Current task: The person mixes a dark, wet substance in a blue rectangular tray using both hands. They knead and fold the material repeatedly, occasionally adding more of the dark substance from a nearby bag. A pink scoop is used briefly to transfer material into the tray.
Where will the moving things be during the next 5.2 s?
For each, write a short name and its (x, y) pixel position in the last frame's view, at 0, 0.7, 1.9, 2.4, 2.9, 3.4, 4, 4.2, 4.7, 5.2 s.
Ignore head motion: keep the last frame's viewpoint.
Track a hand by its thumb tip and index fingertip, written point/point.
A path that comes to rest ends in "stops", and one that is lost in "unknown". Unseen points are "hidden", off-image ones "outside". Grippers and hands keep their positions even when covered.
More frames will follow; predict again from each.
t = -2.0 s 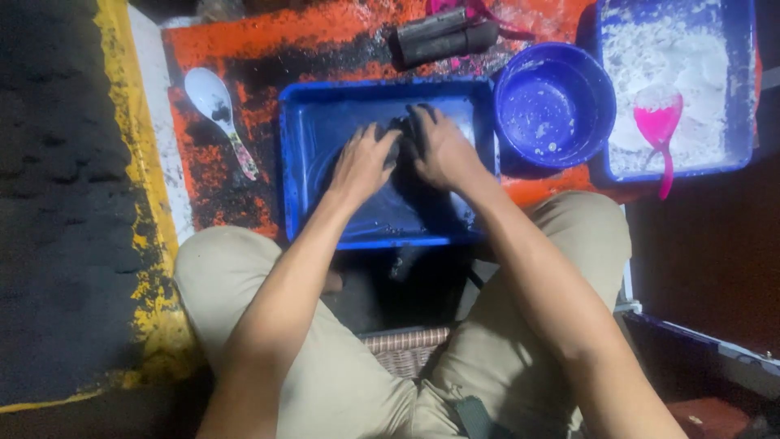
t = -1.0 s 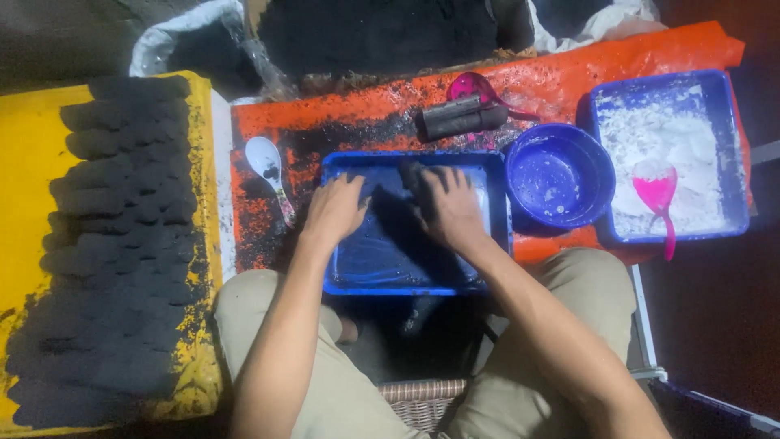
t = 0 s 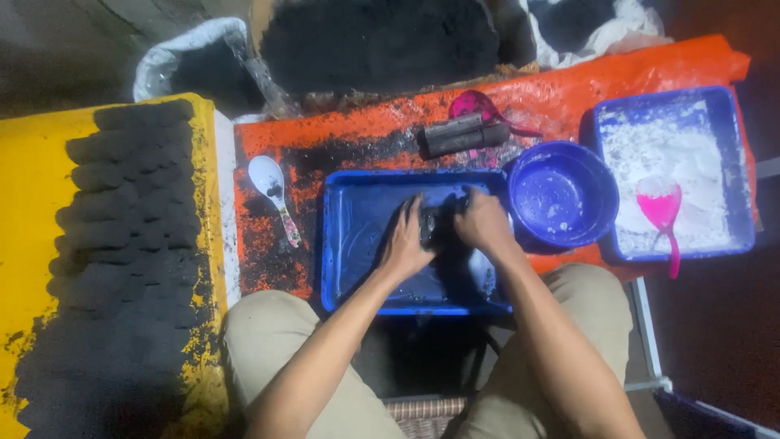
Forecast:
lump of black paste: (439, 222) (444, 230) (406, 236) (478, 198) (390, 219) (383, 263) (351, 290) (356, 293) (449, 271) (452, 264)
left hand: (435, 250)/(421, 194) (445, 254)/(445, 207) (349, 194)/(340, 168) (326, 200)/(329, 179) (325, 207)/(325, 179) (317, 203)/(321, 179) (323, 209)/(324, 178) (322, 212)/(322, 178) (320, 213)/(316, 179) (328, 208)/(317, 178)
right hand: (458, 214)/(464, 194) (468, 196)/(470, 184) (402, 249)/(393, 218) (467, 201)/(488, 184) (390, 232)/(394, 196) (386, 271)/(394, 238) (346, 301)/(337, 285) (366, 309)/(341, 308) (452, 287)/(457, 281) (466, 285)/(437, 254)

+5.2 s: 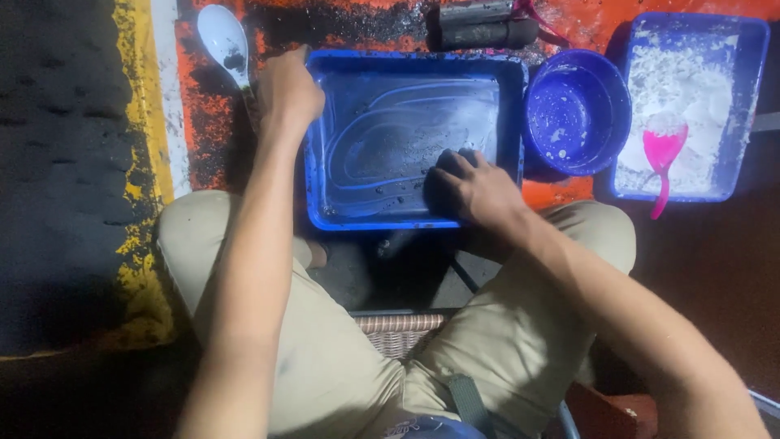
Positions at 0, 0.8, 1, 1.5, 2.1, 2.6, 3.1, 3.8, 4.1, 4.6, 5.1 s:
lump of black paste: (453, 178) (470, 180) (475, 171) (473, 182) (476, 185) (470, 190) (430, 191) (416, 196) (416, 196) (390, 190) (359, 197)
left hand: (313, 90)/(301, 46) (313, 87)/(298, 57) (307, 86)/(296, 50) (321, 164)/(317, 174) stops
right hand: (463, 204)/(436, 166) (477, 189)/(477, 158) (493, 178)/(479, 127) (488, 177)/(490, 181) (495, 195)/(504, 183) (487, 198)/(520, 171) (431, 206)/(451, 180) (464, 192)/(471, 174) (466, 208)/(481, 172) (376, 217)/(398, 174) (360, 235)/(354, 172)

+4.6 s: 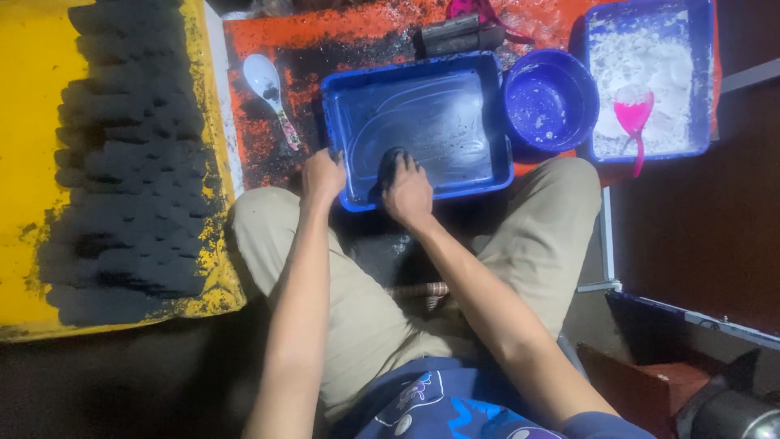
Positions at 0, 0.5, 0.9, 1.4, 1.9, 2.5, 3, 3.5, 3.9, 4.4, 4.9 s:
lump of black paste: (395, 171) (371, 177) (366, 182) (363, 180) (392, 144) (383, 135) (421, 78) (412, 133) (398, 135) (426, 123) (423, 113)
right hand: (386, 192)/(400, 158) (374, 205)/(364, 157) (372, 188)/(361, 185) (367, 185)/(364, 188) (396, 143)/(389, 117) (381, 161)/(368, 131) (407, 98)/(407, 65) (408, 152)/(422, 95) (397, 156)/(387, 119) (429, 145)/(434, 94) (412, 140)/(416, 93)

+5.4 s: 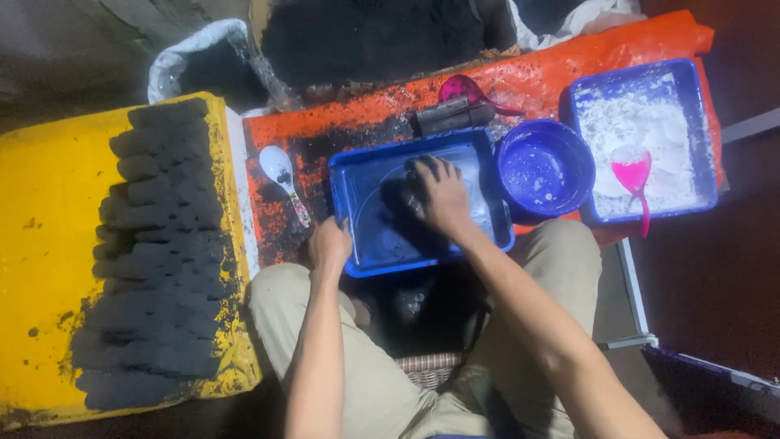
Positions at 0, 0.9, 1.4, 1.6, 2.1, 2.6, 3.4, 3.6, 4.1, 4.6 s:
dark pink soot-stained scoop: (463, 91) (463, 91) (463, 91) (463, 91) (463, 91) (462, 88) (450, 33) (417, 37) (356, 54) (337, 60)
left hand: (344, 222)/(341, 227) (413, 214)/(393, 184) (430, 198)/(415, 165) (424, 185)/(411, 165) (423, 187)/(413, 166) (416, 181)/(408, 166) (397, 176)/(388, 174) (396, 174)/(387, 172) (395, 188)/(388, 173) (387, 191)/(390, 178)
right hand: (417, 202)/(412, 168) (447, 164)/(451, 156) (454, 33)/(461, 11) (459, 28)/(460, 8) (456, 68)/(453, 55) (486, 95)/(486, 91) (475, 36)/(481, 30) (439, 35)/(450, 35) (374, 50)/(379, 55) (344, 55)/(346, 60)

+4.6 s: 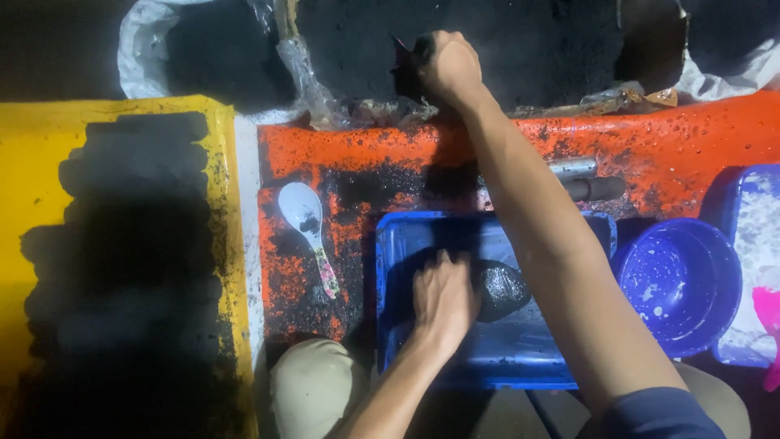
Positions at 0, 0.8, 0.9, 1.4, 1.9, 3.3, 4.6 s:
dark pink soot-stained scoop: (405, 55) (534, 108) (570, 134) (555, 268) (553, 295) (523, 286) (537, 304)
left hand: (460, 292)/(464, 267) (461, 265)/(445, 264) (460, 268)/(445, 262) (459, 278)/(449, 257) (454, 286)/(445, 260) (450, 288)/(441, 262) (471, 285)/(455, 257)
right hand: (424, 61)/(423, 67) (566, 133)/(570, 139) (606, 171)/(611, 179) (618, 334)/(606, 303) (614, 335)/(611, 325) (597, 319)/(584, 300) (602, 318)/(595, 319)

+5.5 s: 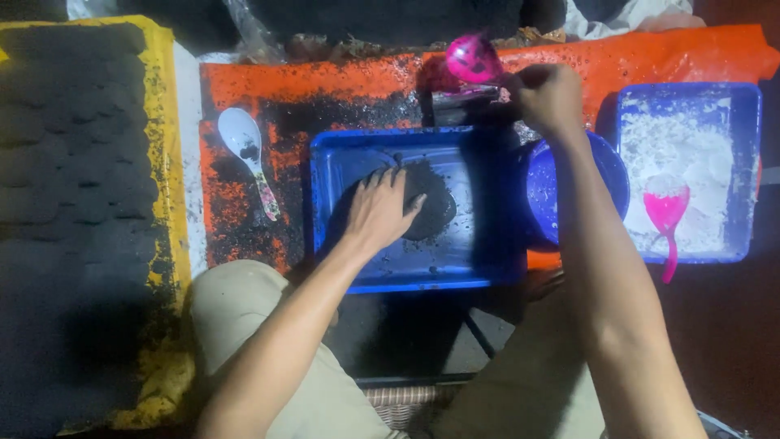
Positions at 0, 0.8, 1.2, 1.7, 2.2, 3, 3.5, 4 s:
lump of black paste: (422, 202) (419, 204) (402, 198) (395, 200) (397, 196) (403, 195) (407, 204) (404, 203)
dark pink soot-stained scoop: (474, 60) (485, 63) (494, 62) stops
left hand: (425, 195)/(401, 169) (423, 207)/(406, 176) (381, 176)/(377, 163) (372, 193)/(366, 173) (370, 197)/(365, 174) (384, 198)/(372, 182) (381, 200)/(372, 186) (379, 195)/(367, 182)
right hand: (502, 76)/(508, 81) (529, 74)/(522, 72) (415, 220)/(420, 164) (405, 225)/(389, 191) (414, 207)/(407, 181) (413, 211)/(404, 187) (426, 230)/(415, 185) (405, 228)/(388, 199)

